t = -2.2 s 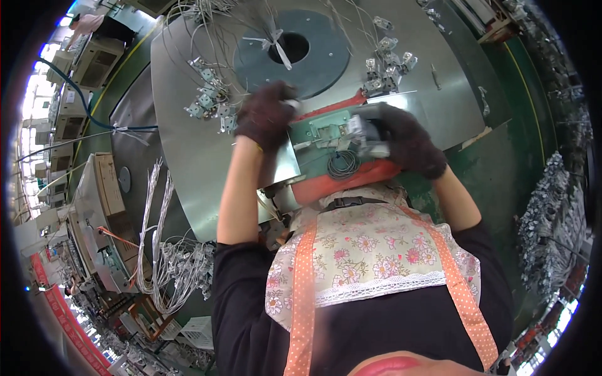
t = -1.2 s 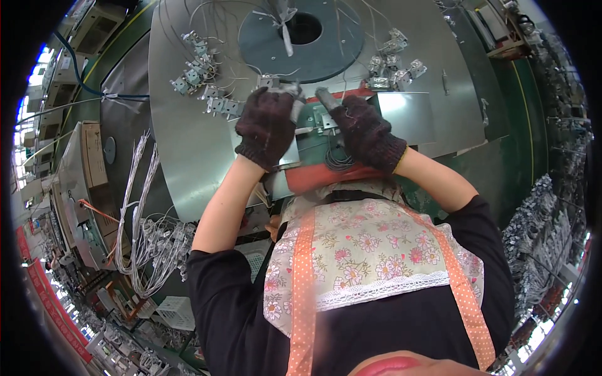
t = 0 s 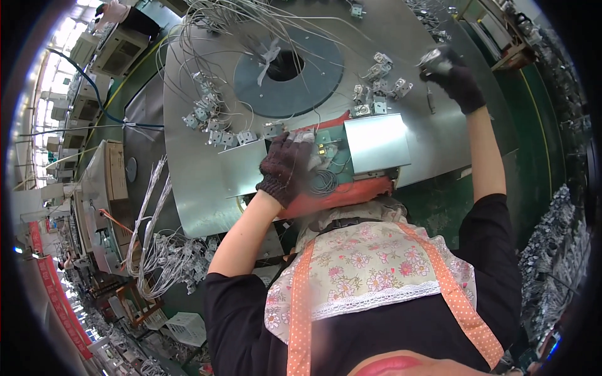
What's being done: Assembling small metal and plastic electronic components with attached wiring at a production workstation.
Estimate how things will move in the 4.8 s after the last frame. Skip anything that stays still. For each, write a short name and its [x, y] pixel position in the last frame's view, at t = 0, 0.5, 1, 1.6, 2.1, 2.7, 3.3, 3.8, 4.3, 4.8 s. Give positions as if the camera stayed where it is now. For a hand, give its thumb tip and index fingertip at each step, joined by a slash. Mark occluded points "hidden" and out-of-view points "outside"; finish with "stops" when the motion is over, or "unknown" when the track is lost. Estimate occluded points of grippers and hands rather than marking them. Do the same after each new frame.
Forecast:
metal thermostat with capillary wire: [434, 62] [483, 134] [460, 140] [384, 133] [390, 131] [381, 132] [380, 137] [393, 150] [433, 143] [427, 148]
right hand: [438, 69]/[427, 56] [532, 166]/[504, 83] [492, 135]/[441, 107] [407, 136]/[373, 103] [399, 149]/[378, 107] [386, 146]/[371, 109] [379, 154]/[374, 110] [419, 176]/[388, 134] [444, 165]/[419, 130] [441, 157]/[407, 131]

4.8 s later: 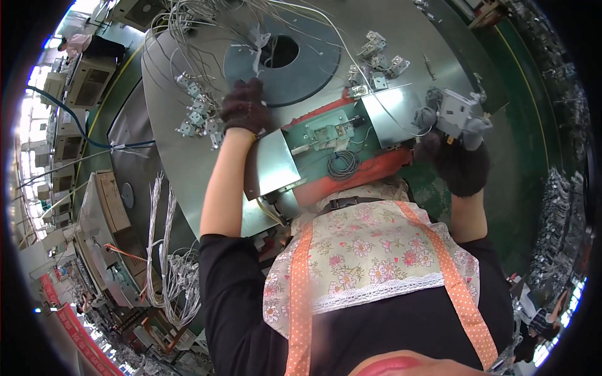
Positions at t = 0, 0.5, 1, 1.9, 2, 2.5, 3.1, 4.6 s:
metal thermostat with capillary wire: [457, 115] [335, 138] [322, 131] [326, 129] [325, 129] [323, 132] [320, 132] [319, 129]
metal thermostat with capillary wire: hidden hidden hidden hidden hidden [349, 61] [466, 67] [438, 133]
left hand: [258, 100]/[260, 85] [246, 105]/[243, 94] [270, 114]/[260, 101] [335, 141]/[321, 120] [336, 141]/[321, 120] [334, 142]/[317, 118] [329, 140]/[315, 117] [324, 138]/[311, 117]
right hand: [471, 121]/[436, 99] [348, 145]/[327, 127] [337, 137]/[326, 127] [347, 96]/[342, 84] [346, 96]/[341, 83] [360, 73]/[346, 59] [471, 61]/[441, 41] [457, 149]/[421, 104]

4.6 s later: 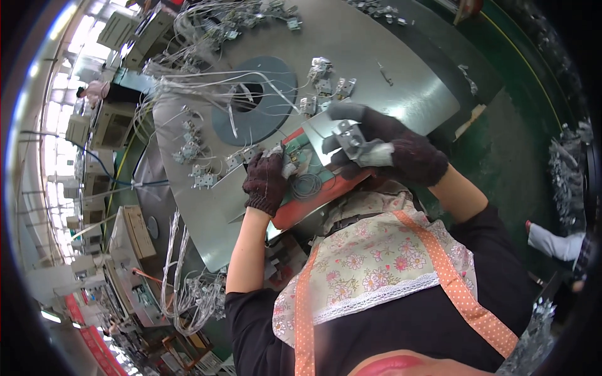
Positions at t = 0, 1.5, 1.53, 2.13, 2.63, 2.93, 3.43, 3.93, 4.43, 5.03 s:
metal thermostat with capillary wire: [351, 140] [280, 161] [280, 161] [287, 160] stops
metal thermostat with capillary wire: hidden hidden hidden hidden hidden [309, 91] [330, 91] [365, 76] [353, 110] [316, 129]
left hand: [293, 167]/[280, 150] [251, 150]/[246, 144] [252, 149]/[247, 144] [300, 170]/[298, 154] [299, 167]/[287, 147] [300, 168]/[286, 148] [303, 168]/[286, 148] [299, 170]/[285, 150] stops
right hand: [368, 151]/[335, 117] [301, 162]/[289, 156] [300, 161]/[289, 155] [297, 179]/[275, 153] [313, 113]/[297, 101] [322, 100]/[305, 82] [336, 98]/[323, 89] [364, 65]/[346, 57] [400, 99]/[324, 62] [335, 118]/[303, 106]

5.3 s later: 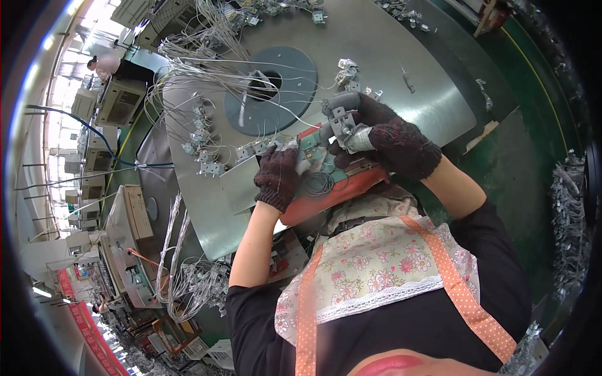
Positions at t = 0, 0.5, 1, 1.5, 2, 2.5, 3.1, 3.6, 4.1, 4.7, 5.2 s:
metal thermostat with capillary wire: [301, 155] [302, 154] [269, 147] [269, 147] hidden hidden hidden hidden hidden hidden hidden
metal thermostat with capillary wire: [342, 123] [360, 118] [309, 145] [300, 156] [293, 156] [302, 155] stops
metal thermostat with capillary wire: hidden hidden hidden hidden hidden hidden [399, 73] [390, 129] [336, 109] [341, 104] [360, 98]
left hand: [308, 164]/[295, 144] [312, 164]/[299, 144] [261, 136]/[256, 125] [253, 148]/[253, 142] [277, 158]/[269, 147] [313, 167]/[304, 147] [313, 164]/[300, 144] stops
right hand: [357, 140]/[327, 107] [379, 119]/[352, 101] [327, 160]/[309, 134] [320, 158]/[305, 151] [314, 164]/[287, 141] [323, 141]/[309, 129] [395, 90]/[387, 69] [435, 112]/[372, 90] [338, 99]/[319, 91] [349, 114]/[327, 89] [382, 107]/[352, 88]

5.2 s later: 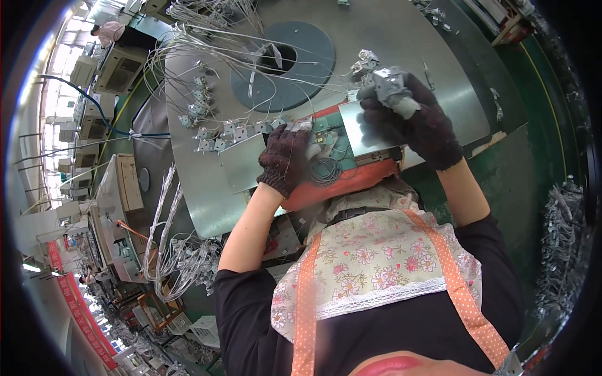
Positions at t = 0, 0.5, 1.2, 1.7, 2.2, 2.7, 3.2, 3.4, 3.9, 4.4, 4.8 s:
metal thermostat with capillary wire: [313, 137] hidden hidden [277, 123] stops
metal thermostat with capillary wire: [389, 86] [369, 113] [399, 65] [325, 126] [313, 139] stops
metal thermostat with capillary wire: hidden hidden hidden hidden [350, 96] [350, 96] [350, 96] [357, 94] [403, 81] [427, 108] [358, 100]
left hand: [319, 147]/[308, 124] [326, 138]/[322, 134] [332, 137]/[326, 127] [285, 118]/[280, 109] [264, 118]/[260, 111] [319, 151]/[321, 134] [322, 147]/[310, 123] [324, 149]/[311, 124] [317, 151]/[304, 127] stops
right hand: [415, 101]/[381, 74] [378, 121]/[367, 99] [402, 82]/[389, 63] [336, 132]/[313, 115] [321, 144]/[311, 135] [323, 152]/[300, 120] [363, 94]/[343, 86] [369, 91]/[353, 85] [395, 92]/[382, 62] [451, 94]/[396, 70] [375, 87]/[338, 79]

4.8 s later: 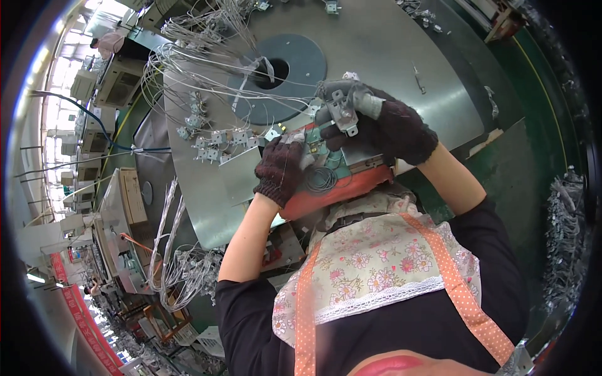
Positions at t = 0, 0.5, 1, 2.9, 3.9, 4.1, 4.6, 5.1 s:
metal thermostat with capillary wire: [307, 149] [307, 149] [309, 148] [267, 136] stops
metal thermostat with capillary wire: [343, 112] [351, 112] [372, 106] [313, 150] [309, 150] stops
metal thermostat with capillary wire: hidden hidden hidden [333, 96] [376, 100] [383, 103] [338, 114] [342, 122]
left hand: [310, 159]/[301, 136] [312, 162]/[300, 136] [311, 158]/[302, 138] [317, 161]/[312, 144] [311, 159]/[301, 137] stops
right hand: [361, 97]/[326, 91] [363, 128]/[332, 94] [392, 113]/[358, 98] [321, 147]/[300, 125] [373, 96]/[358, 91] [404, 114]/[356, 84] [339, 102]/[322, 101] [353, 133]/[328, 106]

